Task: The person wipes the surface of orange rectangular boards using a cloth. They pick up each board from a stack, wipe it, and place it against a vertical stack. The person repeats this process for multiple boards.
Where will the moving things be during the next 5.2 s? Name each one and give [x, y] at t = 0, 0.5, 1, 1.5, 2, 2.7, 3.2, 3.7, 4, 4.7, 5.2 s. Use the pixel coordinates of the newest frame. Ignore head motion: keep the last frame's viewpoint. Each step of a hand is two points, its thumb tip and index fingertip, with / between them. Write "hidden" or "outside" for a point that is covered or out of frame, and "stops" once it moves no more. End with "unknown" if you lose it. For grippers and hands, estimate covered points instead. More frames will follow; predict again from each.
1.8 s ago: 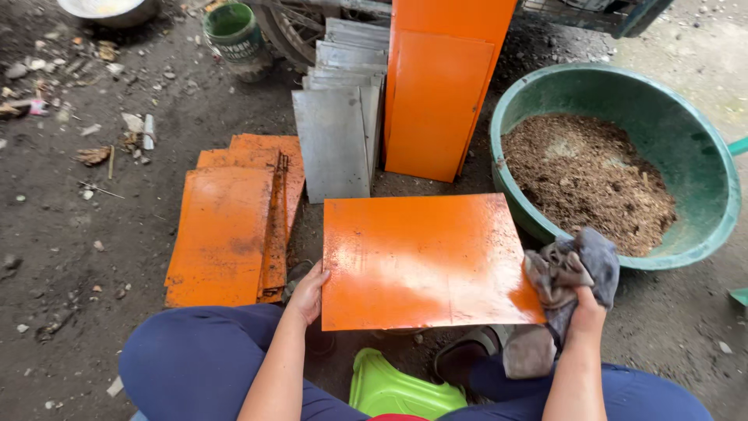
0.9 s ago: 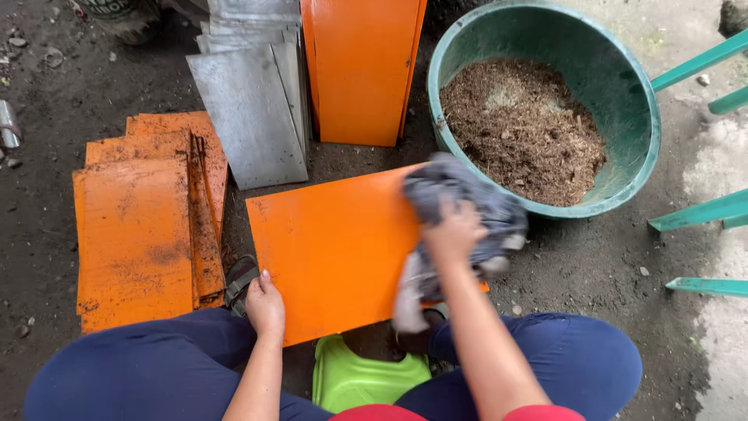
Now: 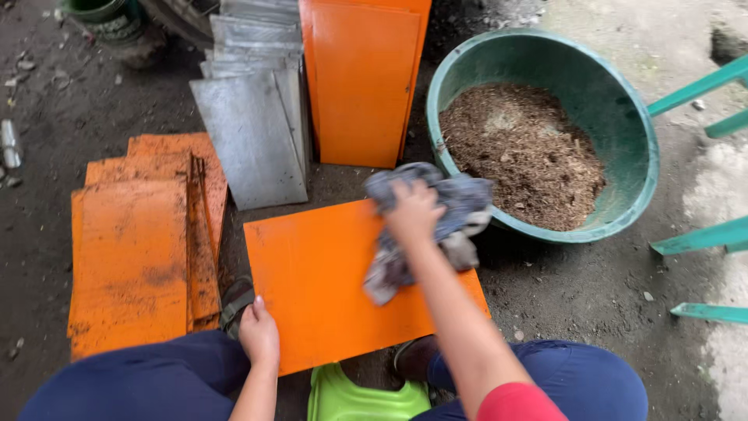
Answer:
orange rectangular board: [360, 281] [365, 266] [355, 256] [357, 248] [389, 252] [357, 255] [357, 255] [357, 255] [357, 255] [352, 242] [351, 255]
gray cloth: [424, 220] [488, 240] [477, 270] [460, 216] [314, 263] [400, 155] [596, 216] [550, 260] [556, 236] [349, 242] [441, 210]
left hand: [259, 300]/[265, 303] [260, 283]/[267, 292] [250, 268]/[257, 278] [263, 320]/[270, 312] [290, 324]/[293, 312] [264, 295]/[251, 280] [414, 173]/[434, 175] [475, 171]/[498, 185] [539, 175]/[564, 193] [236, 255]/[243, 264] [254, 276]/[257, 287]
right hand: [379, 216]/[394, 185] [475, 223]/[484, 190] [443, 280]/[449, 251] [448, 257]/[419, 222] [311, 314]/[270, 296] [410, 151]/[394, 111] [566, 203]/[601, 167] [549, 250]/[582, 238] [530, 238]/[564, 223] [332, 251]/[334, 206] [431, 226]/[424, 194]

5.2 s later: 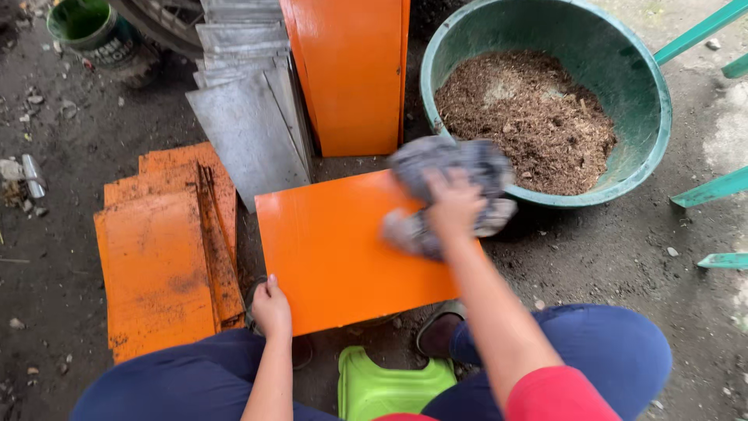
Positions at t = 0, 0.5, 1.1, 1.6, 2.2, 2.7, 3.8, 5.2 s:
orange rectangular board: [365, 246] [362, 235] [370, 233] [393, 225] [391, 234] [367, 242] [331, 28] [363, 88]
gray cloth: [449, 189] [401, 223] [547, 228] [354, 261] [568, 145] [448, 222] [454, 220] [356, 263]
left hand: [272, 276]/[277, 287] [263, 266]/[271, 278] [247, 271]/[261, 276] [316, 306]/[305, 302] [302, 308]/[271, 310] [275, 240]/[259, 250] outside [346, 49]/[350, 33]
right hand: [441, 208]/[430, 176] [388, 257]/[370, 228] [552, 222]/[559, 191] [361, 293]/[322, 294] [553, 139]/[559, 103] [435, 245]/[425, 216] [466, 205]/[466, 186] [329, 306]/[325, 290]

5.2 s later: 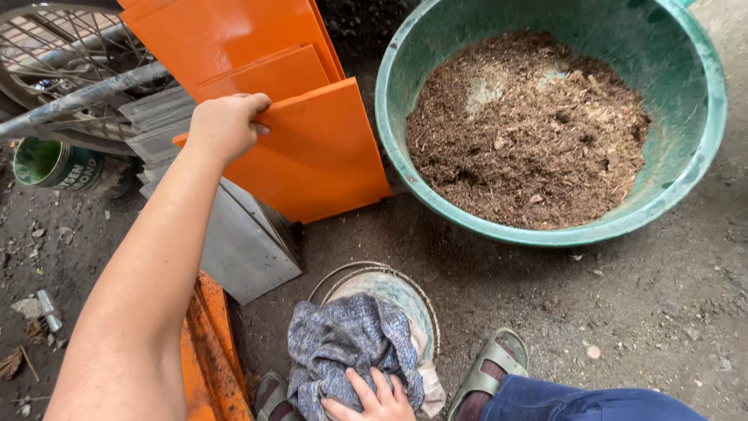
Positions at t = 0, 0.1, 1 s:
orange rectangular board: [306, 158] [302, 159] [290, 149]
gray cloth: [354, 351] [356, 349] [376, 302]
left hand: [272, 124]/[271, 105] [269, 121]/[271, 99] outside
right hand: [330, 415]/[321, 398] [332, 413]/[323, 398] [389, 357]/[362, 331]

